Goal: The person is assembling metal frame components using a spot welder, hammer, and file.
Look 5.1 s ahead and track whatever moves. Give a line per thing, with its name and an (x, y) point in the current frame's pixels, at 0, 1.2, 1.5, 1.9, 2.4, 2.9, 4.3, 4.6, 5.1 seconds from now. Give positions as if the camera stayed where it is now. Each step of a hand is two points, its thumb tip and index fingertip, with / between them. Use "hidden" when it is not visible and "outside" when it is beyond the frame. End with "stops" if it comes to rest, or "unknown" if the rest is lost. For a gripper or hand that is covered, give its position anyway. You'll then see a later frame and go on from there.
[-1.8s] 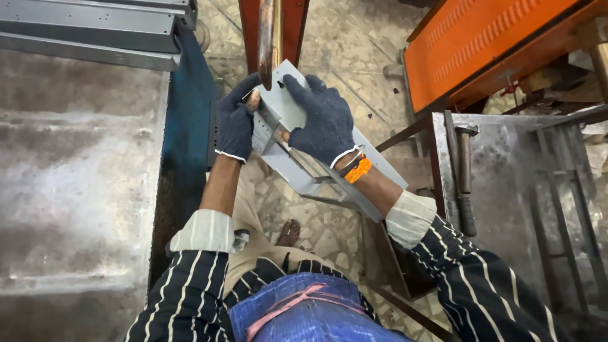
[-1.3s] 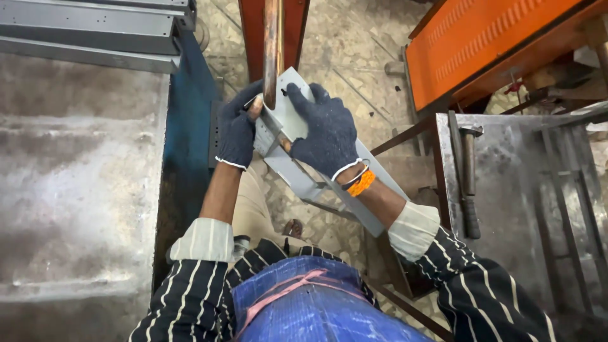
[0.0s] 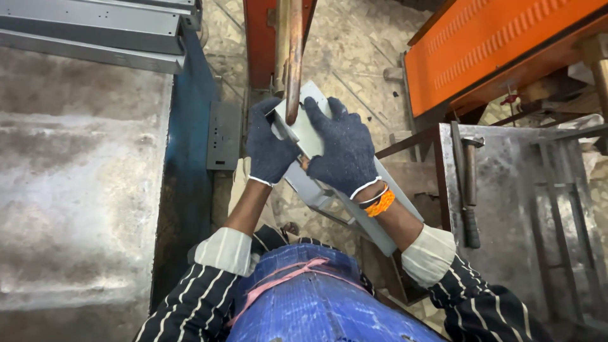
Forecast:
grey sheet-metal frame: (333, 171) (336, 168) (336, 164) (332, 160) (345, 149) (352, 141) (354, 200) (362, 217) (316, 198)
small flat metal strip: hidden hidden hidden hidden (283, 126) hidden hidden (293, 164) (286, 155)
left hand: (303, 133)/(278, 103) (299, 128)/(278, 101) (308, 127)/(278, 100) (303, 118)/(269, 90) (303, 136)/(268, 105) (307, 141)/(270, 116) (299, 167)/(295, 135) (290, 179)/(286, 172) (250, 157)/(253, 166)
right hand: (304, 161)/(307, 100) (303, 158)/(308, 101) (301, 148)/(306, 90) (295, 143)/(300, 89) (302, 149)/(300, 99) (317, 149)/(298, 104) (323, 192)/(340, 134) (325, 208)/(342, 155) (359, 233)/(411, 156)

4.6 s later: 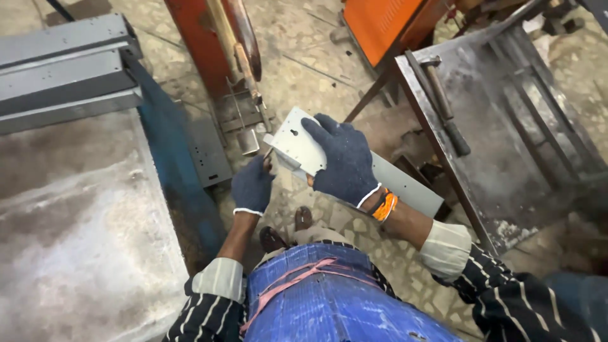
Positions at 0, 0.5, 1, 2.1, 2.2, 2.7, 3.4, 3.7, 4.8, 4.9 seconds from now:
grey sheet-metal frame: (347, 173) (299, 172) (317, 167) (262, 173) (267, 171) (275, 179) (248, 228) (242, 238) (232, 177) (229, 174)
small flat metal strip: (269, 152) (259, 145) (247, 138) hidden hidden (170, 143) (226, 157) (219, 164) (194, 103) (189, 96)
left hand: (271, 167)/(266, 162) (226, 160)/(233, 168) (248, 152)/(251, 156) (306, 166)/(296, 141) (262, 164)/(249, 143) (153, 161)/(165, 166) (218, 167)/(223, 191) (210, 173)/(219, 191) (188, 118)/(203, 136) (182, 110)/(198, 128)
right hand: (309, 176)/(305, 122) (346, 184)/(364, 98) (394, 164)/(387, 86) (308, 174)/(311, 165) (310, 178)/(318, 163) (335, 181)/(345, 165) (312, 199)/(308, 183) (298, 188)/(290, 179) (255, 158)/(262, 88) (253, 153)/(259, 82)

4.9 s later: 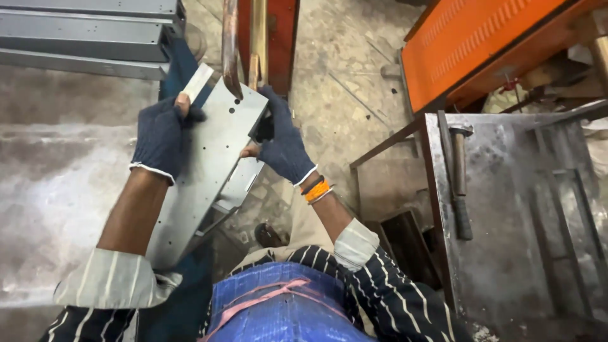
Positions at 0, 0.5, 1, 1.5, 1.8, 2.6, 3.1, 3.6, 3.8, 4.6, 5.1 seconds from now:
grey sheet-metal frame: (209, 169) (205, 158) (195, 179) (199, 178) (201, 176) (209, 176) (212, 178) (210, 176) (210, 179) (208, 183) (207, 183)
small flat metal strip: (197, 84) (192, 78) (205, 144) hidden hidden hidden hidden hidden hidden (270, 110) (268, 110)
left hand: (184, 95)/(197, 115) (181, 88)/(195, 107) (188, 146)/(193, 143) (207, 139)/(192, 103) (207, 133)/(195, 104) (214, 134)/(203, 106) (218, 135)/(207, 107) (219, 130)/(207, 102) (219, 131)/(207, 104) (220, 133)/(212, 111) (217, 135)/(206, 110)
right hand: (237, 156)/(266, 89) (238, 139)/(258, 84) (241, 156)/(269, 124) (279, 142)/(274, 131) (277, 120)/(274, 109) (272, 113)/(254, 91) (271, 109)/(256, 91) (266, 97)/(258, 87) (264, 97)/(254, 86) (263, 110)/(257, 98) (261, 110)/(255, 98)

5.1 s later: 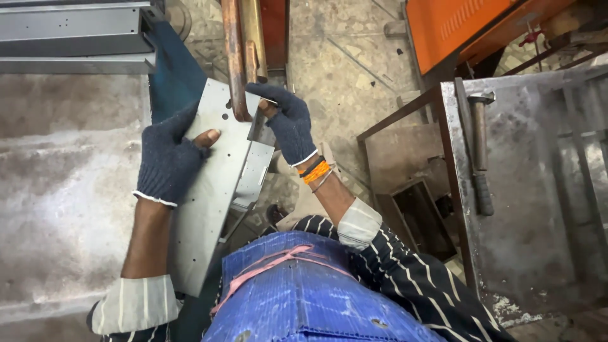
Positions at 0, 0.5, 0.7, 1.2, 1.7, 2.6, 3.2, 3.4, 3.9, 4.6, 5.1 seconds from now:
grey sheet-metal frame: (214, 185) (216, 191) (217, 191) (214, 190) (214, 186) (211, 184) (211, 177) (215, 167) (218, 168) (174, 159) (179, 158)
small flat metal strip: (268, 101) (269, 106) (272, 106) (271, 106) (277, 124) hidden hidden hidden hidden hidden hidden
left hand: (218, 134)/(202, 108) (219, 141)/(202, 116) (220, 139)/(203, 113) (221, 137)/(206, 110) (219, 134)/(205, 109) (215, 132)/(201, 106) (215, 125)/(211, 100) (209, 103)/(211, 90) (211, 98)/(211, 88) (202, 89)/(196, 82) (206, 92)/(202, 87)
right hand: (261, 102)/(253, 88) (260, 107)/(252, 95) (261, 105)/(255, 94) (262, 106)/(257, 95) (257, 124)/(258, 93) (239, 131)/(256, 95) (247, 134)/(261, 96) (249, 115)/(266, 78) (261, 123)/(272, 82) (258, 155)/(264, 110) (274, 157)/(267, 112)

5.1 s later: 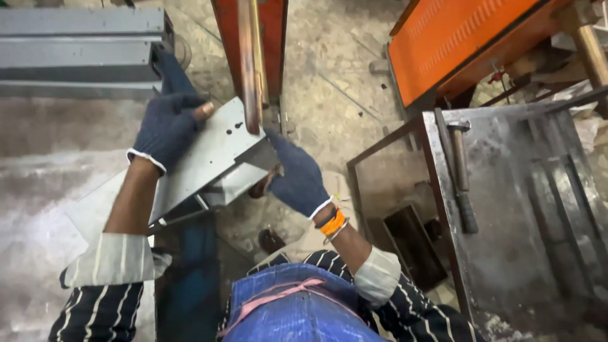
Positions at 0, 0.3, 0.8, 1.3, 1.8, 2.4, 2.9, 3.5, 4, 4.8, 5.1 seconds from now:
grey sheet-metal frame: (182, 173) (191, 186) (206, 214) (264, 235) (306, 207) (411, 216) (526, 232) (555, 198) (556, 179) (579, 189) (565, 162)
small flat metal strip: hidden (281, 156) (286, 155) (342, 180) (392, 161) (461, 134) (478, 178) (492, 168) (497, 162) (480, 166) (479, 172)
left hand: (210, 111)/(206, 107) (191, 106)/(203, 117) (212, 152)/(211, 161) (325, 190)/(307, 159) (389, 176)/(377, 185) (461, 142)/(453, 145) (475, 186)/(476, 192) (501, 181)/(489, 193) (505, 171)/(489, 185) (487, 176)/(476, 187) (480, 178)/(474, 190)
right hand: (273, 171)/(268, 129) (275, 163)/(274, 135) (291, 175)/(289, 164) (346, 167)/(347, 161) (395, 241)/(392, 220) (450, 238)/(471, 241) (560, 219)/(584, 231) (578, 167)/(597, 172) (585, 162)/(598, 149) outside (498, 163)/(512, 154)

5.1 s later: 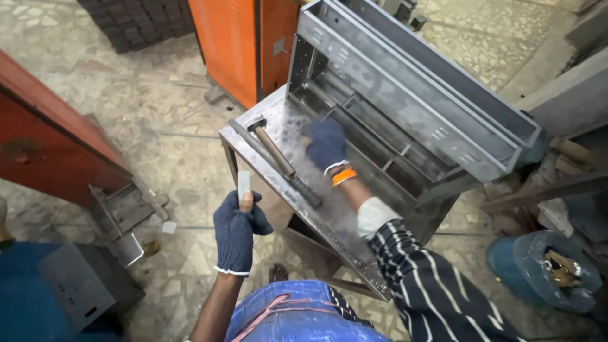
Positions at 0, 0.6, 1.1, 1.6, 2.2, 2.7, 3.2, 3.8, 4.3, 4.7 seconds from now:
small flat metal strip: (244, 186) (229, 207) (191, 224) outside outside hidden hidden hidden hidden hidden
long flat file with dark handle: (275, 163) (280, 158) (279, 167) (95, 229) outside outside outside outside outside (66, 295)
left hand: (245, 193)/(257, 203) (231, 213)/(245, 218) (195, 231)/(180, 209) outside outside outside outside outside outside (25, 305)/(41, 302)
right hand: (304, 139)/(308, 125) (303, 167)/(308, 155) (300, 190)/(302, 178) (182, 237)/(176, 216) (11, 280)/outside outside outside outside outside (130, 281)/(135, 252)

